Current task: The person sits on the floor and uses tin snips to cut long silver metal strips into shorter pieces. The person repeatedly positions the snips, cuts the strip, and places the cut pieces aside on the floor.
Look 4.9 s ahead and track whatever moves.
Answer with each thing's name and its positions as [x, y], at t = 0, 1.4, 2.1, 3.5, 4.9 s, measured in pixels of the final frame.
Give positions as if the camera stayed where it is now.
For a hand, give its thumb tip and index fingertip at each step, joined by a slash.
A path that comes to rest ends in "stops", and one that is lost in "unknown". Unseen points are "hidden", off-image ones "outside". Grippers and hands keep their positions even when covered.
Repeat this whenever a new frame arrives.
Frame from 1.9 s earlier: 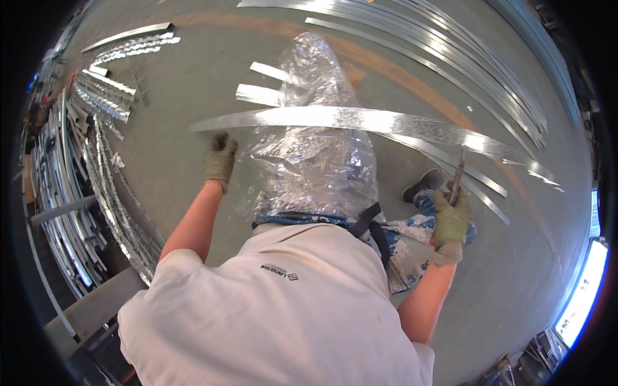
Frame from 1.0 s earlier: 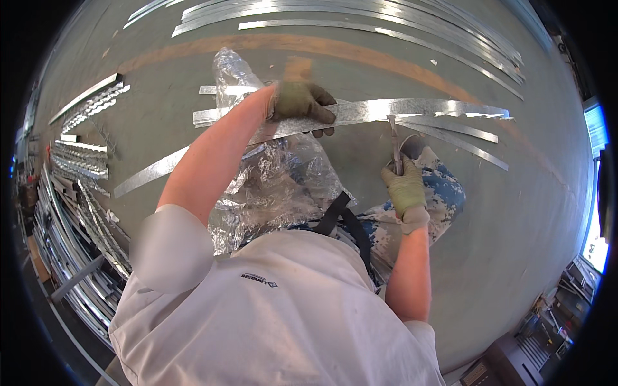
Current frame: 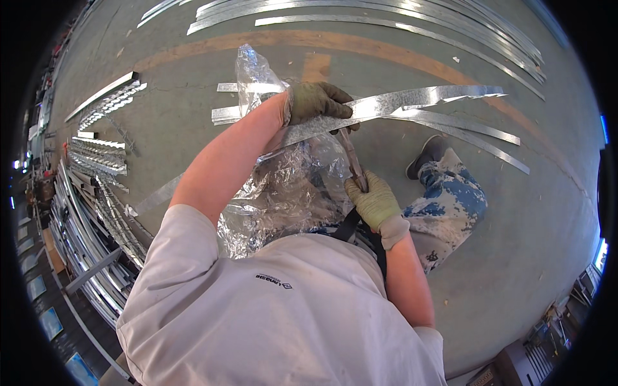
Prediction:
tin snips: [356, 169] [360, 171] [360, 176] [369, 169] [374, 172]
left hand: [353, 113]/[358, 109] [355, 120]/[361, 118] [355, 123]/[361, 121] [346, 130]/[366, 107] [353, 134]/[374, 114]
right hand: [346, 182]/[355, 175] [351, 179]/[359, 180] [351, 186]/[351, 193] [354, 180]/[355, 177] [357, 184]/[366, 171]

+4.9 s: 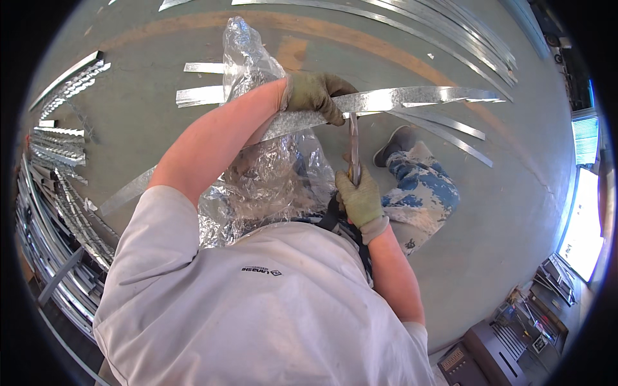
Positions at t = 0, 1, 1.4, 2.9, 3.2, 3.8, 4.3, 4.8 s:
long silver metal strip: [295, 122] [299, 115] [293, 118] [270, 119] [270, 120] [276, 120] [277, 121] [282, 123]
tin snips: [354, 162] [364, 148] [351, 147] [337, 154] stops
left hand: [342, 124]/[360, 105] [356, 120]/[371, 106] [340, 123]/[350, 110] [318, 115]/[315, 111] [317, 114]/[313, 110] [319, 115]/[315, 110] [316, 116]/[309, 111] [316, 119]/[307, 115]
right hand: [338, 174]/[345, 161] [359, 166]/[372, 159] [343, 164]/[354, 154] [332, 163]/[330, 162] [333, 164]/[330, 163] [333, 158]/[332, 160] [328, 158]/[327, 170] [334, 159]/[327, 167]

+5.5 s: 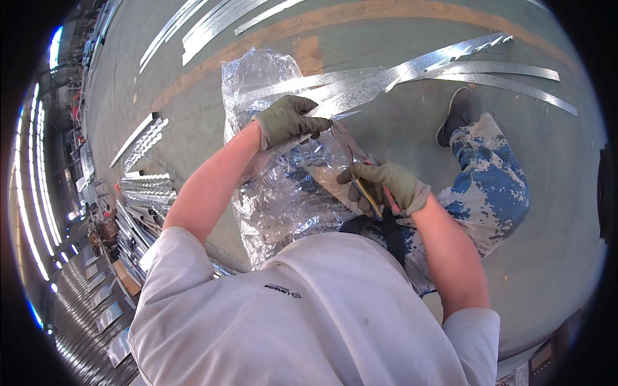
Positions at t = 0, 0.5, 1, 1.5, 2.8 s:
long silver metal strip: [319, 110] [326, 102] [327, 101] [326, 100] [296, 129]
tin snips: [361, 164] [360, 169] [361, 163] [362, 159] [377, 134]
left hand: [327, 127]/[323, 122] [328, 122]/[323, 117] [327, 119]/[322, 115] [326, 118]/[317, 117] [345, 110]/[329, 105]
right hand: [354, 167]/[345, 181] [346, 174]/[342, 182] [349, 170]/[349, 176] [347, 170]/[350, 173] [377, 158]/[389, 150]

